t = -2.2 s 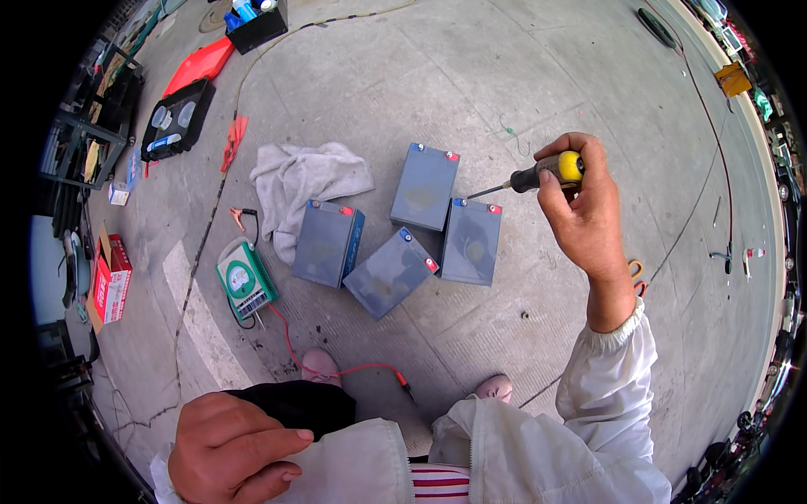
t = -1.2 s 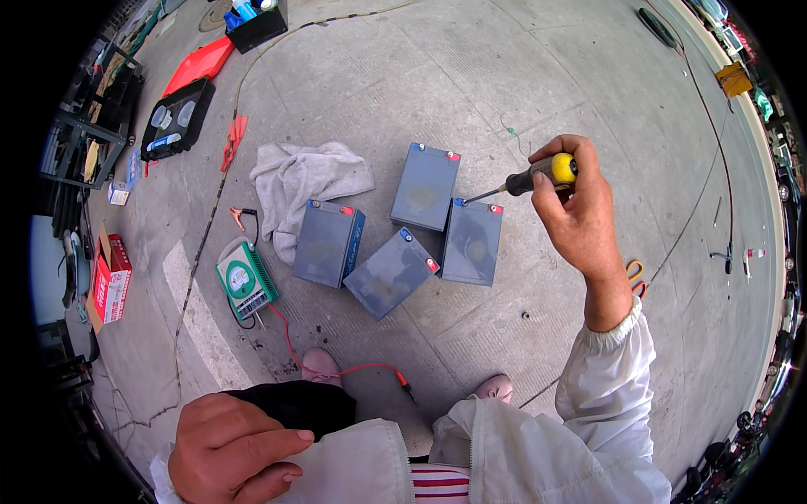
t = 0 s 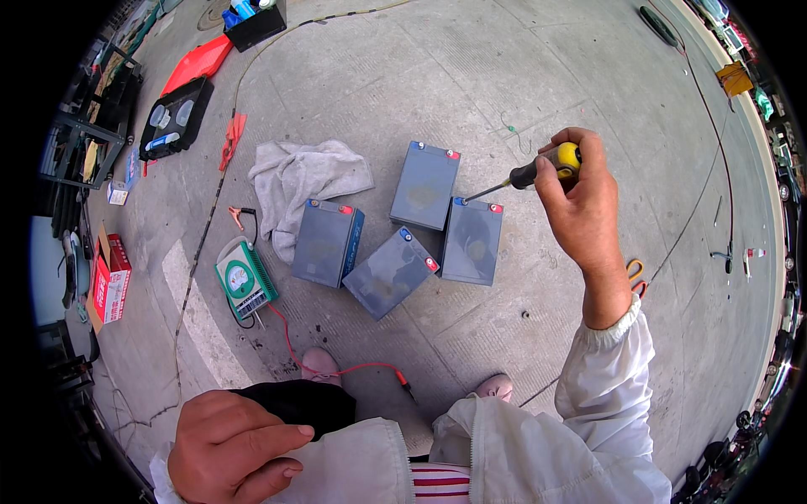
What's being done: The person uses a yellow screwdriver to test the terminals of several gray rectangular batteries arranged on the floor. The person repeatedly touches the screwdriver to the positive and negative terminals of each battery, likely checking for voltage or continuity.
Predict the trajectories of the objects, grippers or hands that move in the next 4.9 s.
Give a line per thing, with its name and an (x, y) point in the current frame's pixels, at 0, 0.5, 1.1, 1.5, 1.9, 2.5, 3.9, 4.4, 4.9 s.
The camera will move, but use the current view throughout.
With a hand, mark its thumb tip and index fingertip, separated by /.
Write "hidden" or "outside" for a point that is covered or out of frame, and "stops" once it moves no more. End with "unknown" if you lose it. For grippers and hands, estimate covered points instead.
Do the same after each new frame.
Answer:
yellow and black screwdriver: (526, 175) (499, 168) (499, 169) (502, 168) stops
right hand: (539, 163)/(555, 139) (499, 164)/(507, 132) (500, 148)/(517, 136) (503, 150)/(519, 133) (502, 151)/(520, 133) (509, 153)/(523, 137) (506, 155)/(527, 135) (501, 160)/(529, 138) (504, 159)/(529, 143)

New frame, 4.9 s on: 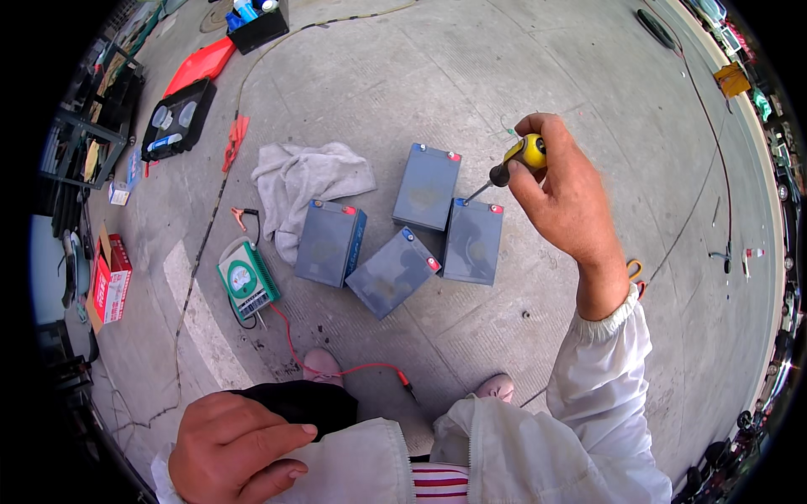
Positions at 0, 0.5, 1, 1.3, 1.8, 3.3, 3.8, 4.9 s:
yellow and black screwdriver: (504, 170) (501, 171) (505, 174) (502, 177) (506, 174) (481, 227) stops
right hand: (503, 158)/(527, 143) (506, 162)/(527, 141) (510, 156)/(529, 134) (510, 156)/(525, 137) (515, 156)/(532, 140) (476, 223)/(496, 196) stops

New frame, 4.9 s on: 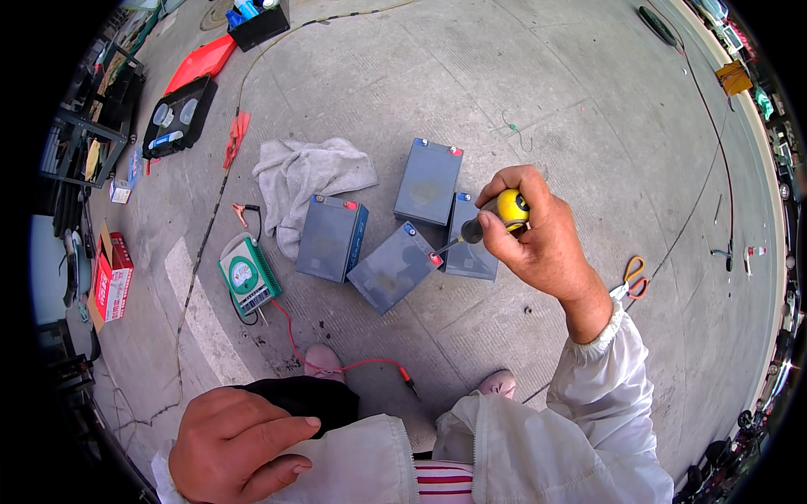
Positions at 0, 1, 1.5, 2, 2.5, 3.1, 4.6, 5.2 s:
yellow and black screwdriver: (482, 222) (474, 229) (471, 227) (469, 227) (455, 250) (462, 237) (459, 235) (469, 233)
right hand: (477, 220)/(494, 193) (468, 234)/(482, 202) (466, 237)/(478, 205) (462, 240)/(473, 204) (450, 275)/(451, 234) (455, 248)/(469, 221) (453, 250)/(474, 221) (459, 243)/(479, 213)

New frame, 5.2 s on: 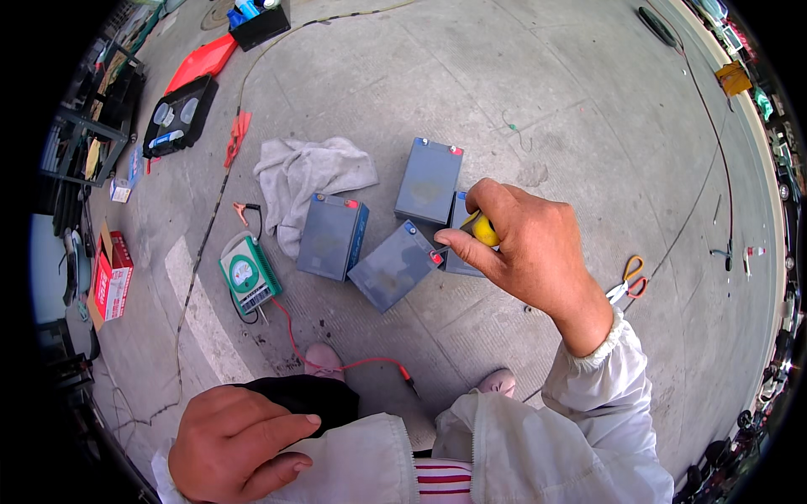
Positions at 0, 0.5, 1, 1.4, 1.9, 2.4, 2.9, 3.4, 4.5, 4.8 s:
yellow and black screwdriver: (470, 231) (458, 234) (459, 242) (464, 238) (467, 237) (453, 244) (461, 247) (465, 236) (467, 231) (465, 224)
right hand: (460, 241)/(480, 211) (450, 255)/(471, 225) (447, 258)/(468, 232) (451, 250)/(469, 224) (465, 249)/(473, 216) (449, 265)/(453, 225) (455, 258)/(464, 224) (464, 251)/(473, 215) (463, 240)/(470, 205) (462, 236)/(472, 199)

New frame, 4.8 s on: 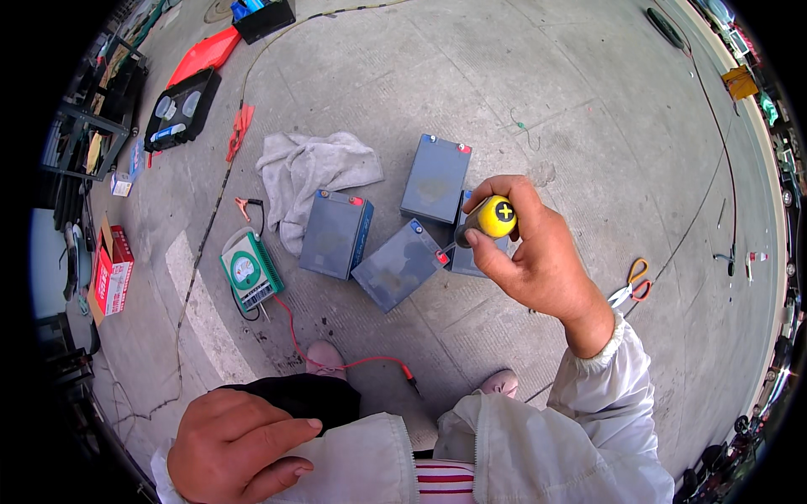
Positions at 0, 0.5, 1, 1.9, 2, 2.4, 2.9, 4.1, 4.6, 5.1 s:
yellow and black screwdriver: (477, 227) (474, 214) (468, 214) (460, 221) (458, 223) (452, 225) (438, 226) (412, 212) (419, 210) (425, 225)
left hand: (308, 465)/(310, 428) (310, 464)/(313, 427) (310, 466)/(311, 427) (309, 462)/(310, 425) (309, 462)/(309, 425) (309, 463)/(310, 426) (308, 468)/(311, 430) (426, 231)/(426, 179) (428, 214)/(420, 165) (434, 227)/(438, 187)
right hand: (473, 239)/(484, 201) (471, 227)/(491, 186) (464, 226)/(482, 184) (460, 236)/(471, 200) (458, 242)/(467, 204) (465, 247)/(456, 208) (424, 249)/(441, 214) (531, 298)/(534, 284) (561, 326)/(565, 324) (558, 331)/(562, 329)

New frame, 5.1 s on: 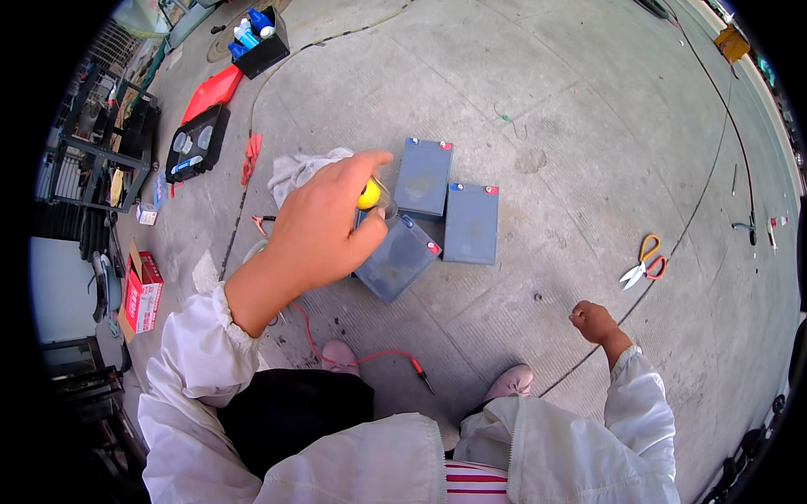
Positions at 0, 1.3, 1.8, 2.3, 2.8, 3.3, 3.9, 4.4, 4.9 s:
yellow and black screwdriver: (378, 202) (378, 192) (376, 197) (376, 198) (373, 195) (369, 194) (365, 192) (365, 160) (399, 127)
left hand: (386, 202)/(386, 169) (370, 196)/(370, 162) (370, 208)/(373, 179) (367, 213)/(364, 187) (363, 206)/(364, 179) (363, 207)/(362, 182) (360, 194)/(352, 168) (358, 161)/(334, 145) (403, 129)/(380, 113)
right hand: (571, 318)/(576, 316) (536, 286)/(544, 284) stops

